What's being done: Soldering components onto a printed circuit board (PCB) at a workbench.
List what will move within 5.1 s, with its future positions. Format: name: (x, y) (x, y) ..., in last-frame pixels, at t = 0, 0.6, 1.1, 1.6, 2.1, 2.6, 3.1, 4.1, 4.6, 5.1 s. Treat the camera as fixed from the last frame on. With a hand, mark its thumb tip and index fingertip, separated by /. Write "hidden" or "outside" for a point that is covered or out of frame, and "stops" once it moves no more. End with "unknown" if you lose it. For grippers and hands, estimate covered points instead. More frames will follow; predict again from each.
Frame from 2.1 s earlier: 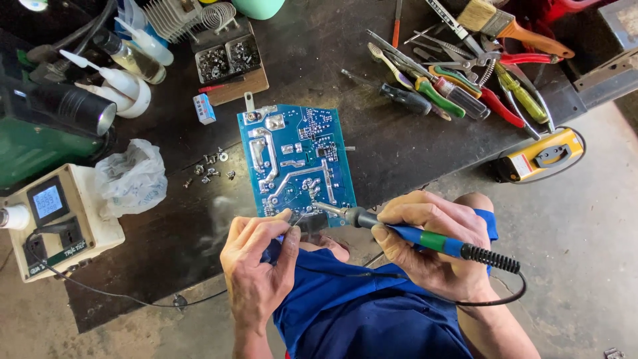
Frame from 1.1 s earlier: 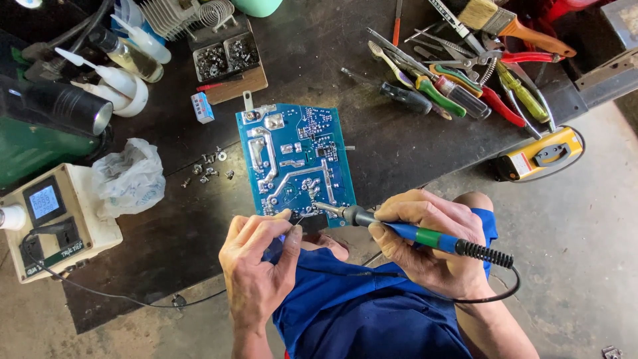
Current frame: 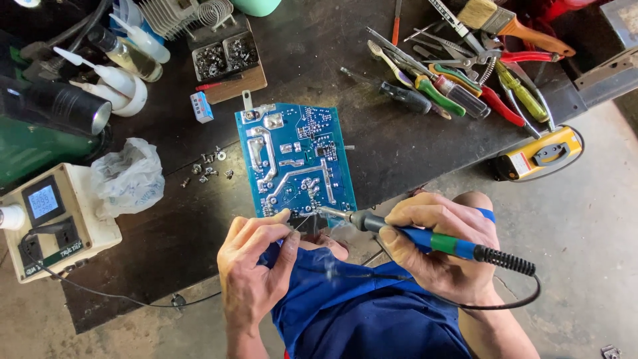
blue and green soldering iron: (427, 239) (416, 238) (407, 254) (411, 261) (409, 260) (411, 260) (410, 260) (406, 263) (407, 262) (439, 265)
right hand: (383, 227)/(396, 224) (374, 229)/(384, 225) (370, 241)/(379, 236) (371, 247)/(383, 241) (371, 248)/(382, 240) (372, 246)/(385, 241) (372, 247)/(384, 241) (368, 249)/(378, 243) (370, 247)/(380, 241) (402, 251)/(415, 241)

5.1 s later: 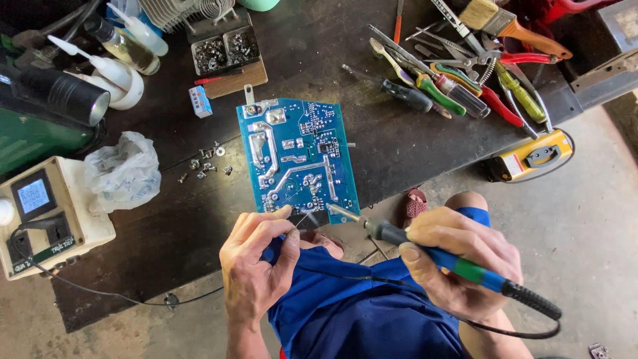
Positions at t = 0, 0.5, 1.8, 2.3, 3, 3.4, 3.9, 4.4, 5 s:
blue and green soldering iron: (444, 261) (419, 263) stops
right hand: (407, 247)/(419, 237) (381, 248)/(393, 241) stops

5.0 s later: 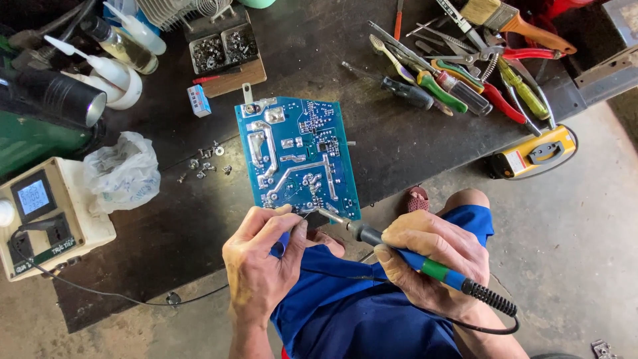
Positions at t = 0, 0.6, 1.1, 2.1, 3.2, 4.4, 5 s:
blue and green soldering iron: (417, 261) (426, 263) (418, 263) (414, 264) (416, 262) (422, 198) (364, 200)
blue spool of solder wire: (281, 243) (277, 245) (275, 246) (276, 246) (282, 244) (290, 250) (268, 258)
blue printed circuit board: (297, 158) (298, 158) (298, 157) (298, 158) (298, 158) (316, 152) (278, 162)
left hand: (308, 226)/(300, 220) (302, 225)/(299, 222) (302, 228)/(299, 224) (301, 227)/(300, 225) (307, 224)/(303, 219) (301, 233)/(299, 225) (264, 244)/(265, 236)
right hand: (378, 247)/(390, 239) (387, 248)/(398, 240) (382, 248)/(393, 241) (377, 251)/(389, 242) (379, 247)/(390, 240) (417, 218)/(424, 205) (347, 229)/(364, 211)

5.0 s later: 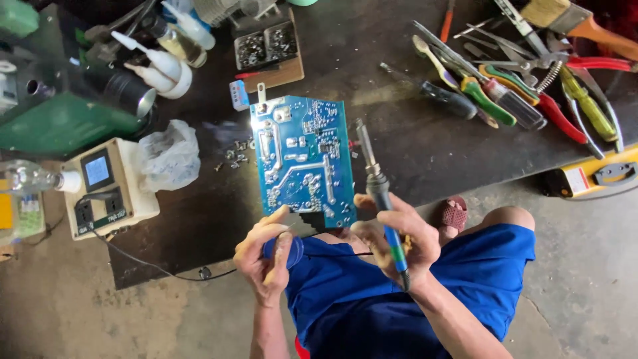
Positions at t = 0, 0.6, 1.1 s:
blue and green soldering iron: (385, 207) (409, 183) (284, 204)
blue spool of solder wire: (287, 251) (292, 235) (195, 309)
blue printed circuit board: (303, 162) (269, 158) (224, 178)
left hand: (285, 237)/(287, 230) (308, 227)/(310, 222) (183, 300)/(191, 294)
right hand: (365, 234)/(383, 219) (390, 197)/(406, 183) (252, 182)/(250, 178)

